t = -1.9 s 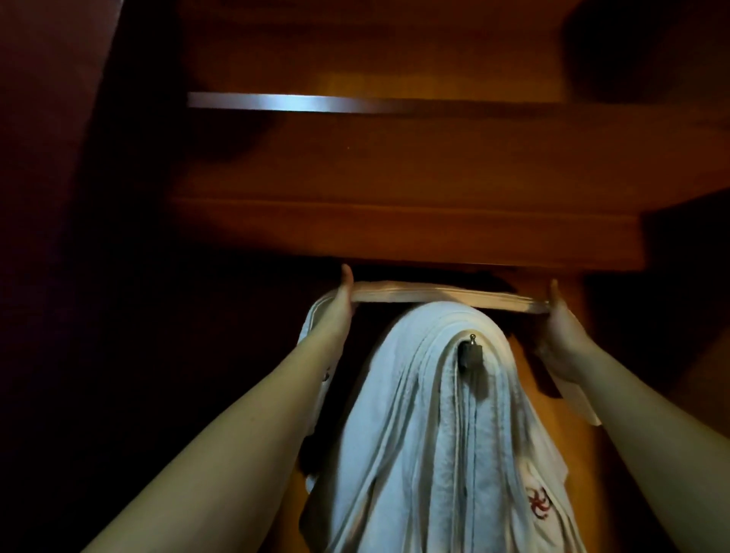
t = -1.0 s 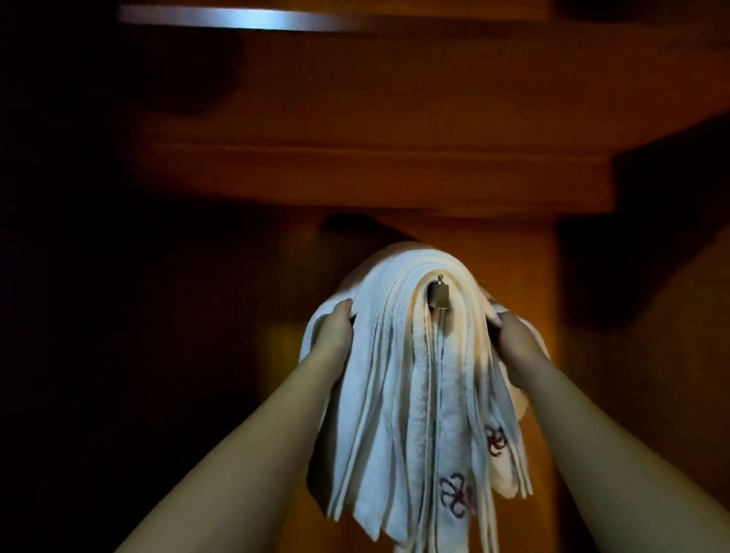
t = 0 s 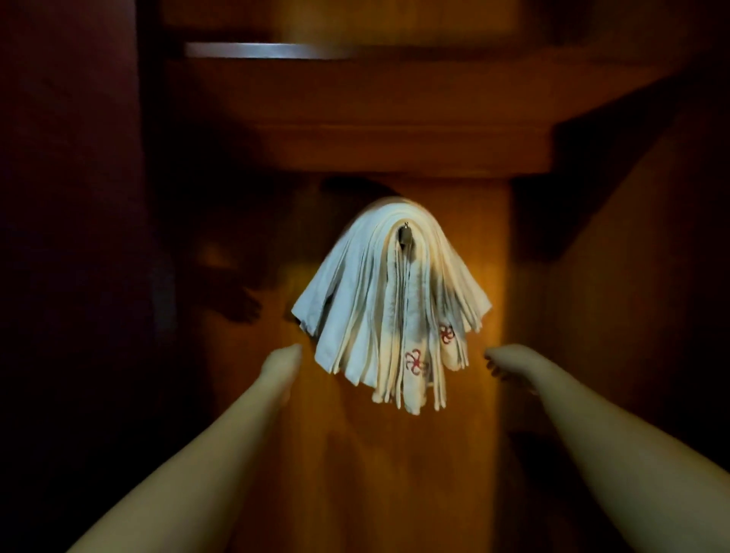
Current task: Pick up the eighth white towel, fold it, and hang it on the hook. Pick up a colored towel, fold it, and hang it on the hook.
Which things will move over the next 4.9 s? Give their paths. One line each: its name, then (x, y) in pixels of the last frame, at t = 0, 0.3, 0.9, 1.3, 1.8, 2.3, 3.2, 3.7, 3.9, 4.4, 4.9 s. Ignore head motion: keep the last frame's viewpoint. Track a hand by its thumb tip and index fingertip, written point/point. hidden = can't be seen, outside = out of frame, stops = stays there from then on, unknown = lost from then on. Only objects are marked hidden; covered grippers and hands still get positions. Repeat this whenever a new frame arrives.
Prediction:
left hand: (298, 347)/(309, 361) (352, 396)/(347, 394) outside unknown
right hand: (486, 356)/(486, 367) (492, 421)/(500, 422) outside unknown

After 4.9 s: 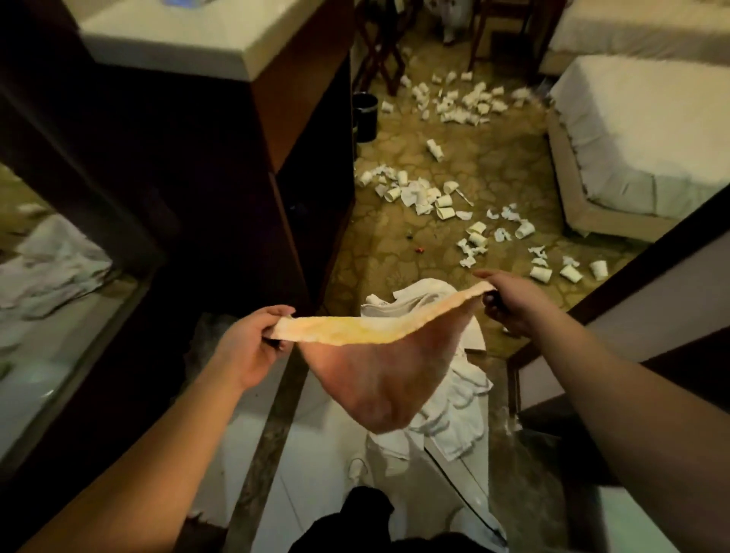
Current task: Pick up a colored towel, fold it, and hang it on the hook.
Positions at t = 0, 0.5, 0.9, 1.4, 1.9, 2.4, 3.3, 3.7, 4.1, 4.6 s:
pink, orange and yellow towel: (382, 365) (349, 507) outside hidden hidden hidden hidden hidden hidden hidden
left hand: (278, 322)/(291, 316) outside unknown
right hand: (489, 284)/(473, 275) (513, 397)/(490, 365) outside unknown

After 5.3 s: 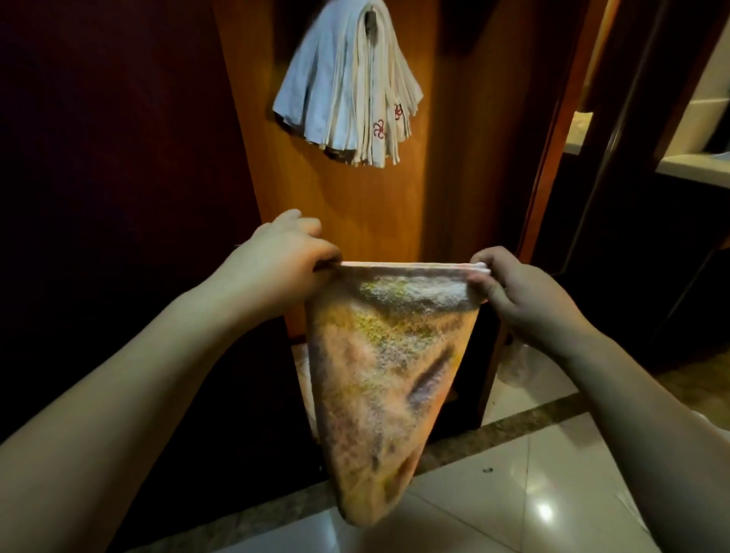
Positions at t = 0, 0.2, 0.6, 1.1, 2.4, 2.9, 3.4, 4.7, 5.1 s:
pink, orange and yellow towel: (386, 382) (388, 390) (402, 377) (398, 400) (396, 407) (397, 395) (397, 384) (357, 345) (382, 338)
left hand: (342, 266)/(342, 257) (337, 278)/(332, 270) (330, 236)/(317, 235) (329, 259)/(320, 262) unknown
right hand: (467, 273)/(466, 268) (463, 267)/(463, 265) (488, 217)/(486, 226) (486, 299)/(445, 284) (405, 298)/(393, 295) unknown

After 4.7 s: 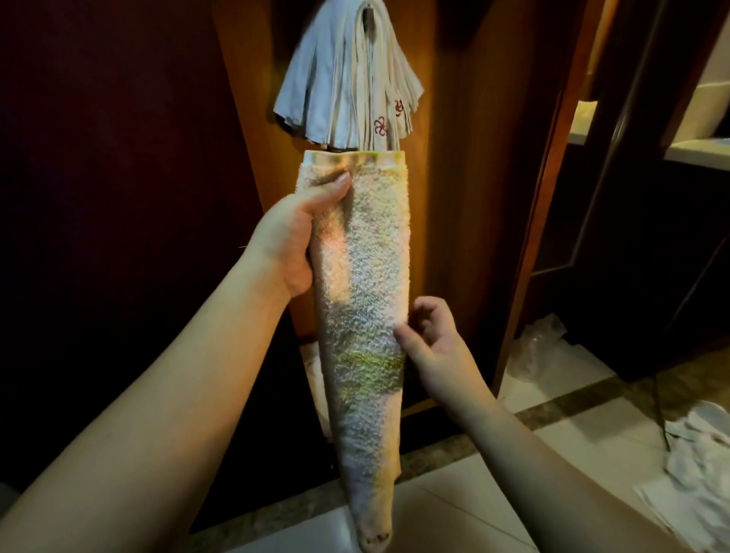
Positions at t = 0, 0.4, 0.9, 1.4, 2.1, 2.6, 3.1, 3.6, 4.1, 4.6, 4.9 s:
pink, orange and yellow towel: (363, 342) (388, 335) (405, 338) (403, 326) (438, 338) (422, 282) (435, 224) (483, 201) (455, 249) (435, 259) (445, 263)
left hand: (352, 185)/(368, 183) (349, 165)/(364, 160) (353, 166)/(368, 168) (347, 153)/(357, 157) (338, 198)/(346, 210) (348, 263)/(368, 299) (435, 304)/(393, 257) (354, 331)/(361, 319) (279, 305)/(279, 294) (276, 307)/(271, 283) (289, 297)/(291, 268)
right hand: (391, 326)/(399, 309) (418, 296)/(415, 298) (414, 341)/(406, 355) (409, 349)/(402, 345) (481, 349)/(452, 354) (442, 243)/(414, 231) (426, 202)/(427, 205) (487, 161)/(483, 164) (522, 196)/(534, 197) (516, 219)/(523, 219) (525, 229)/(522, 223)

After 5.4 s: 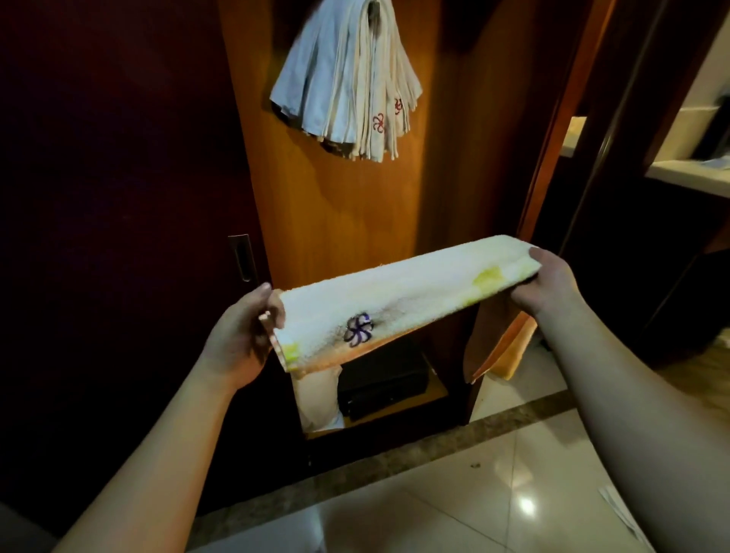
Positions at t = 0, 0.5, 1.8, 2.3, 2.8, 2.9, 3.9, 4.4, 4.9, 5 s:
pink, orange and yellow towel: (447, 283) (444, 268) (423, 129) (407, 117) (417, 87) (417, 71) outside outside stops
left hand: (289, 292)/(285, 323) (316, 374)/(315, 348) (436, 204)/(445, 212) (349, 123)/(369, 131) (359, 76)/(365, 85) (359, 59)/(363, 67) outside outside outside outside
right hand: (522, 253)/(512, 251) (507, 239)/(497, 239) (442, 116)/(427, 120) (453, 108)/(443, 129) (478, 95)/(474, 107) (476, 76)/(470, 85) outside outside outside outside/(376, 5)

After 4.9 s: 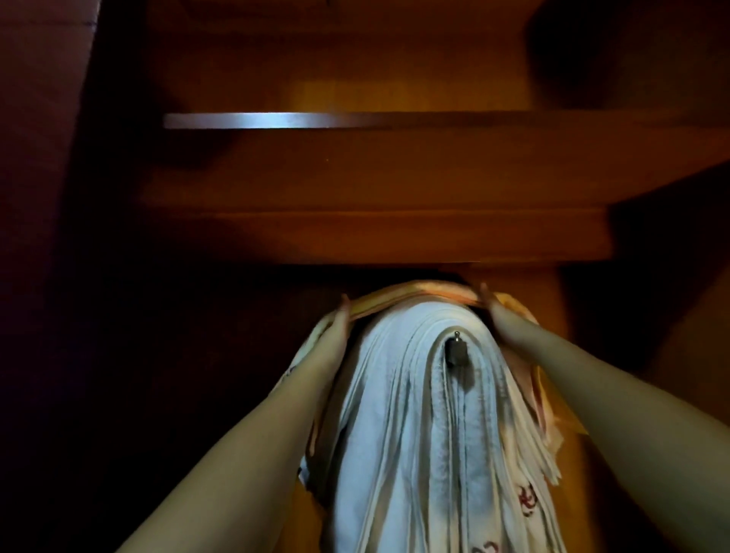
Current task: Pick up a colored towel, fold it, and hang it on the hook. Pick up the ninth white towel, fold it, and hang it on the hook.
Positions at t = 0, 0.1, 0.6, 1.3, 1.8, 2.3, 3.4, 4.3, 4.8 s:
pink, orange and yellow towel: (417, 290) (420, 290) (423, 288) (422, 296) (433, 294) (446, 303) hidden hidden hidden
left hand: (348, 294)/(367, 311) (342, 305)/(372, 320) (305, 299)/(347, 303) (354, 380)/(376, 389) (326, 500)/(349, 518) outside unknown
right hand: (478, 274)/(461, 300) (485, 285)/(463, 320) (519, 273)/(485, 290) (504, 360)/(490, 370) (560, 485)/(565, 493) outside unknown

